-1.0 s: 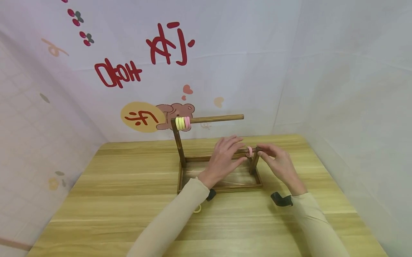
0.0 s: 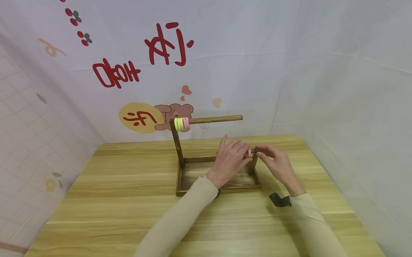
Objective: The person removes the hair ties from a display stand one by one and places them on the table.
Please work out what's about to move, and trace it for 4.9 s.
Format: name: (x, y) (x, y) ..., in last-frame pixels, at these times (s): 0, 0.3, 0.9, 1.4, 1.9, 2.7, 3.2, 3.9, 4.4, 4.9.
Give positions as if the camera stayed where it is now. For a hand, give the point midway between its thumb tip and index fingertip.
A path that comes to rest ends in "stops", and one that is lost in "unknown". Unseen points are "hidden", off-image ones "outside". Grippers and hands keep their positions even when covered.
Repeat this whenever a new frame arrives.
pink hair tie: (250, 153) (250, 153) (247, 153) (245, 152) (241, 152) (236, 152) (232, 152) (228, 152) (225, 152) (223, 152)
left hand: (251, 155) (252, 155) (249, 155) (247, 155) (244, 154) (239, 154) (235, 154) (231, 154) (228, 153) (226, 154)

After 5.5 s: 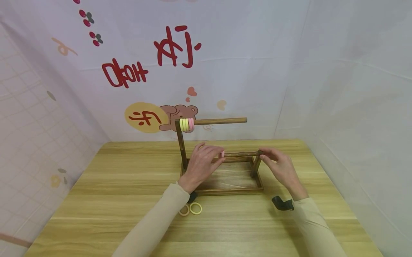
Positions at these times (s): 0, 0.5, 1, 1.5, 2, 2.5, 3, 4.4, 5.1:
pink hair tie: (223, 154) (218, 155) (214, 158) (211, 168) (209, 178) (210, 188) (209, 193) (209, 208) (208, 208)
left hand: (225, 157) (221, 156) (215, 159) (213, 171) (211, 180) (212, 191) (211, 197) (213, 212) (213, 212)

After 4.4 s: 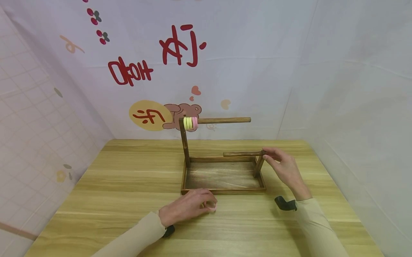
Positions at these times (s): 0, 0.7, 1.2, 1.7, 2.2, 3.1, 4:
left hand: (215, 211) (215, 211) (210, 190) (195, 156) (185, 134) (185, 126) (185, 126)
right hand: (265, 153) (265, 154) (265, 153) (265, 154) (265, 154) (255, 144) (205, 129)

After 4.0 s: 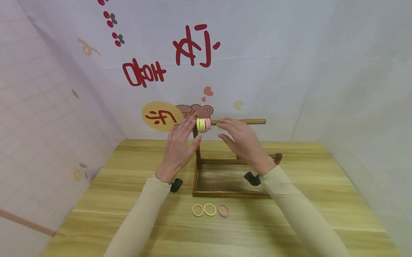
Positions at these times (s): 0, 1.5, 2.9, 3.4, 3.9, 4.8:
pink hair tie: (210, 124) (209, 125) (214, 125) (217, 124) (219, 124) (223, 125)
right hand: (219, 131) (208, 125) (213, 124) (216, 124) (218, 124) (222, 125)

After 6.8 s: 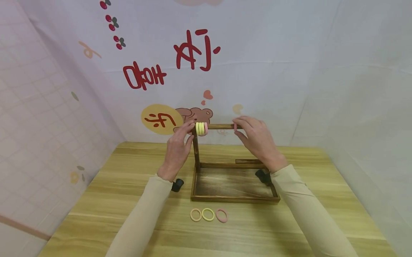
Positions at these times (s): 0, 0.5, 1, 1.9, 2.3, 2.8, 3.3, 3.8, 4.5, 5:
pink hair tie: (236, 128) (238, 127) (240, 128) (244, 128) (246, 128) (248, 127) (250, 127) (254, 127) (257, 127) (259, 128)
right hand: (235, 127) (238, 128) (240, 128) (243, 128) (245, 127) (248, 127) (251, 127) (253, 127) (257, 127) (259, 127)

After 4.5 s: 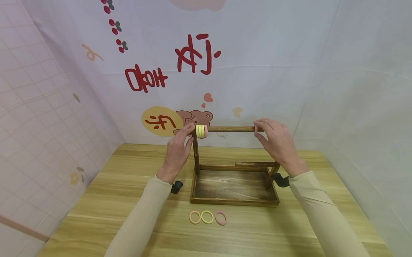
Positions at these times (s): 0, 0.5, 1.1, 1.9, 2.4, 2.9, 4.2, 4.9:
pink hair tie: (256, 130) (258, 130) (261, 129) (267, 129) (269, 136) (263, 153) (235, 207) (234, 215)
right hand: (256, 129) (258, 130) (261, 129) (268, 130) (270, 137) (264, 154) (235, 208) (234, 216)

